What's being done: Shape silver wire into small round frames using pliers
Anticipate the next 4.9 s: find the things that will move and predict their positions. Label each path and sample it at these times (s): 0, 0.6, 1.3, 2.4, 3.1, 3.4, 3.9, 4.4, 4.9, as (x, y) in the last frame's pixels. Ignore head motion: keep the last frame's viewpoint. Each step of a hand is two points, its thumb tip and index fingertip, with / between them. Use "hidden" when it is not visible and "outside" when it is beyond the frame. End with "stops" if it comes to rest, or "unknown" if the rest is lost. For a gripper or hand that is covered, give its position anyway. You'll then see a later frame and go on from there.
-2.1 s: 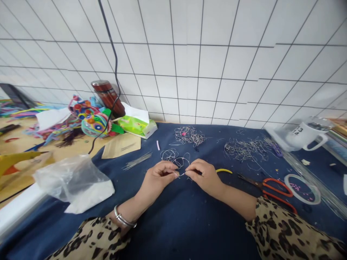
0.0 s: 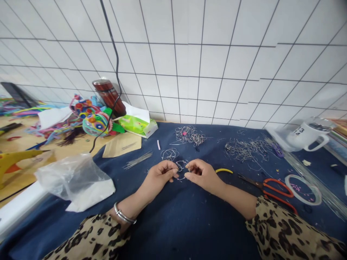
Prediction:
small round silver wire frame with beads: (182, 170) (184, 172) (184, 175) (177, 180) (184, 186) (180, 183) (179, 178) stops
left hand: (177, 169)/(178, 170) (178, 172)/(179, 172) (179, 173)/(180, 170) (179, 172)/(179, 172) (183, 178)/(184, 176) (180, 174)/(180, 174) (177, 168)/(178, 169) (177, 170)/(177, 170) (173, 171)/(175, 168)
right hand: (187, 175)/(187, 168) (193, 165)/(190, 170) (193, 166)/(191, 164) (184, 179)/(186, 175) (190, 178)/(187, 174) (187, 182)/(185, 174) (191, 181)/(183, 170) (189, 180)/(185, 167) (189, 178)/(185, 170)

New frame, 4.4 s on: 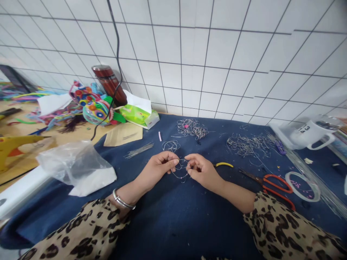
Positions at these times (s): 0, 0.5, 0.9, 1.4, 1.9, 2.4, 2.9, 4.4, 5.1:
left hand: (178, 161)/(179, 162) (175, 162)/(176, 160) (176, 162)/(177, 159) (175, 161)/(176, 160) (176, 161)/(176, 161) (177, 162)/(176, 160) (177, 162)/(177, 160) (179, 168)/(180, 168) (178, 166)/(178, 170)
right hand: (190, 171)/(186, 159) (190, 170)/(186, 161) (190, 171)/(186, 161) (189, 169)/(185, 167) (186, 171)/(183, 166) (185, 178)/(183, 162) (188, 172)/(184, 165) (193, 167)/(189, 163) (191, 166)/(189, 167)

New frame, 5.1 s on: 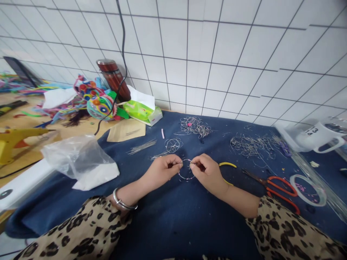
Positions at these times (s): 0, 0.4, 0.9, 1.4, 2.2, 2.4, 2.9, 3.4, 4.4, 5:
small round silver wire frame with beads: (187, 170) (185, 174) (187, 175) (188, 171) (186, 170) (187, 171) (189, 169) (189, 171) (187, 175) (193, 164)
left hand: (182, 165)/(181, 168) (180, 168)/(185, 171) (183, 164)/(186, 168) (183, 169)/(183, 172) (181, 162)/(183, 167) (181, 162)/(184, 165) (181, 168)/(187, 163) (179, 167)/(186, 165) (182, 167)/(180, 173) (182, 161)/(180, 160)
right hand: (194, 165)/(193, 166) (193, 168)/(191, 168) (193, 166)/(191, 168) (192, 165)/(191, 160) (193, 164)/(191, 166) (193, 164)/(192, 167) (196, 162)/(195, 165) (195, 163)/(194, 166) (190, 167)/(190, 172) (198, 156)/(198, 162)

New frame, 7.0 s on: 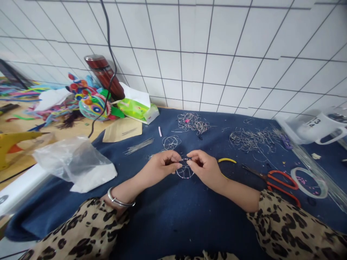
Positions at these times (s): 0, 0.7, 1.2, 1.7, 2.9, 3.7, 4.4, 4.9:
small round silver wire frame with beads: (185, 169) (177, 177) (178, 178) (178, 179) (180, 172) (176, 166) (175, 165) (178, 165)
left hand: (181, 165)/(181, 163) (174, 169)/(175, 171) (175, 170)/(176, 173) (175, 171)/(175, 174) (176, 165)/(176, 166) (172, 159)/(174, 160) (168, 158)/(172, 160) (171, 160)/(173, 161)
right hand: (191, 161)/(188, 156) (185, 170)/(183, 169) (184, 172)/(179, 165) (186, 171)/(188, 173) (189, 167)/(193, 172) (191, 170)/(185, 165) (187, 171)/(186, 165) (181, 177)/(186, 162)

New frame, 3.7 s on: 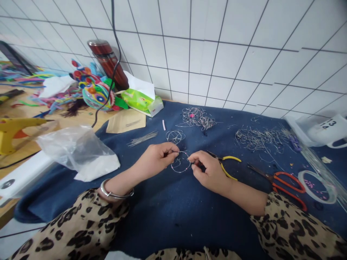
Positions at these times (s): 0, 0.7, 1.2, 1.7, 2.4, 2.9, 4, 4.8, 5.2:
small round silver wire frame with beads: (181, 162) (180, 161) (183, 161) (184, 161) (183, 162) (186, 165) (190, 164) (192, 158) (189, 160)
left hand: (177, 154)/(178, 155) (173, 153)/(176, 155) (175, 155)/(178, 157) (175, 156)/(177, 158) (180, 154)/(182, 155) (185, 165)/(188, 162) (182, 160)/(186, 157) (185, 160)/(185, 153) (183, 160)/(182, 154)
right hand: (196, 166)/(190, 161) (192, 168)/(191, 161) (186, 173)/(191, 159) (187, 170)/(189, 165) (195, 160)/(193, 153) (194, 161)/(194, 165) (197, 156)/(198, 163) (202, 151)/(202, 158) (198, 154)/(199, 160)

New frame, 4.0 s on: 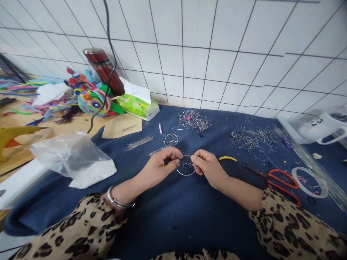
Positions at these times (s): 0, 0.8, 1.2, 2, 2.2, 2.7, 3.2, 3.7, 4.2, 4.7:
small round silver wire frame with beads: (186, 165) (188, 159) (186, 161) (189, 158) (189, 157) (187, 156) (187, 155) (185, 152) stops
left hand: (178, 161)/(183, 158) (182, 161)/(181, 154) (179, 162)/(179, 155) (182, 165)/(181, 159) (184, 167)/(180, 159) (182, 162)/(180, 158) (180, 163)/(180, 162) (179, 160)/(178, 161) (184, 164)/(179, 160) (181, 160)/(177, 160)
right hand: (193, 156)/(194, 164) (197, 152)/(198, 159) (194, 155)/(195, 161) (196, 153)/(198, 151) (196, 153)/(199, 153) (195, 155)/(196, 155) (193, 155)/(196, 155) (191, 162)/(191, 152) (191, 161)/(190, 157) (192, 161)/(190, 152)

